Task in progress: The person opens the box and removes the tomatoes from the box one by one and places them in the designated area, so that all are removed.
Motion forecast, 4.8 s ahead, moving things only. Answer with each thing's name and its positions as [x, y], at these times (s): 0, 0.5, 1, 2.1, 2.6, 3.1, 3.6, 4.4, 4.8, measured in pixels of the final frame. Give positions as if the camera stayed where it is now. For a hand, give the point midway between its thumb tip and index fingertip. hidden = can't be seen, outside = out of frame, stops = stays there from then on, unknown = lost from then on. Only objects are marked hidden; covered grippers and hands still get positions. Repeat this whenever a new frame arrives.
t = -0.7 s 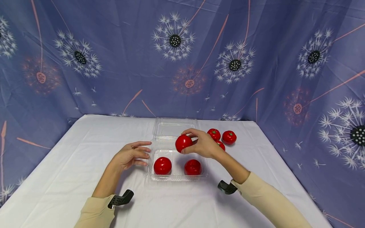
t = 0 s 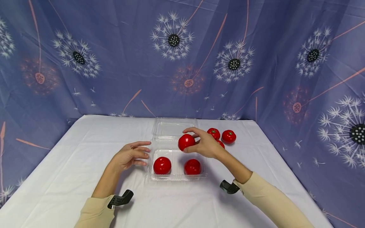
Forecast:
red tomato: [186, 143] [189, 143] [193, 143] [197, 141] [201, 140] [208, 139] [219, 138] [234, 140] [235, 144]
right hand: [183, 143] [184, 142] [189, 142] [196, 141] [200, 140] [204, 138] [216, 137] [234, 139] [235, 143]

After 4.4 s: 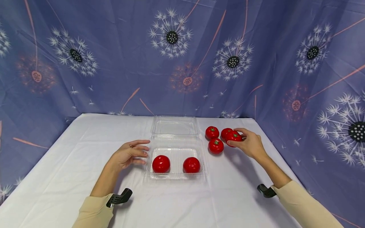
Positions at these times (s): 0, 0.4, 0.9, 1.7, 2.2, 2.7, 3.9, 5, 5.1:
red tomato: [233, 139] [234, 143] [233, 145] [233, 147] stops
right hand: [233, 137] [234, 141] [233, 143] [232, 144] [233, 145] [233, 146] [197, 137] [157, 157] [156, 157]

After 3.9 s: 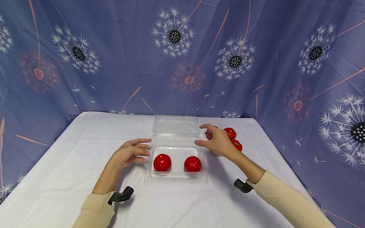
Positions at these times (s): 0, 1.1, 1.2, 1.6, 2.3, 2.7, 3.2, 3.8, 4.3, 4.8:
red tomato: [163, 163] [163, 163] [163, 163] [163, 163] [161, 163] [161, 163] [162, 162] [165, 157] [169, 154] [173, 152]
right hand: [198, 136] [158, 156] [157, 156] [157, 160] [155, 163] [155, 164] [156, 163] [159, 157] [164, 154] [167, 153]

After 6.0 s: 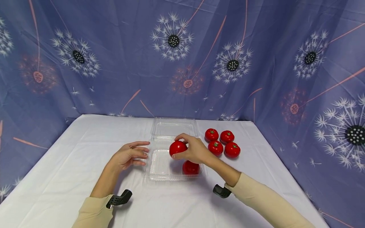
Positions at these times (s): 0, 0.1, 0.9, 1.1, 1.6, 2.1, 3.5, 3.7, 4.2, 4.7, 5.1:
red tomato: [178, 150] [179, 150] [182, 147] [184, 146] [187, 145] [189, 144] [195, 145] [195, 144] [196, 143] [201, 143] [207, 144]
right hand: [173, 150] [174, 150] [175, 146] [176, 145] [181, 143] [184, 142] [191, 144] [191, 144] [192, 144] [198, 144] [204, 145]

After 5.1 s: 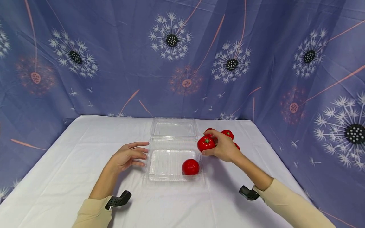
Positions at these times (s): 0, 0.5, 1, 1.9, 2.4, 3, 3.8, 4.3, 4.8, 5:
red tomato: [206, 144] [214, 150] [219, 156] [220, 162] stops
right hand: [204, 145] [211, 150] [217, 158] [218, 164] [218, 165] [218, 166] [218, 160] [212, 155] [203, 153] [200, 154]

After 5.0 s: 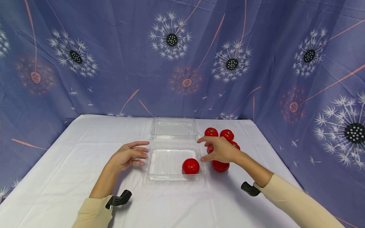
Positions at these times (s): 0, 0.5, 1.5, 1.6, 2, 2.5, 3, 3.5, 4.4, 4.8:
red tomato: [190, 167] [190, 167] [190, 167] [190, 167] [189, 166] [189, 165] [188, 165] [186, 162] [190, 153] [191, 150]
right hand: [200, 153] [193, 158] [191, 167] [190, 167] [189, 168] [187, 168] [186, 169] [184, 166] [187, 155] [187, 152]

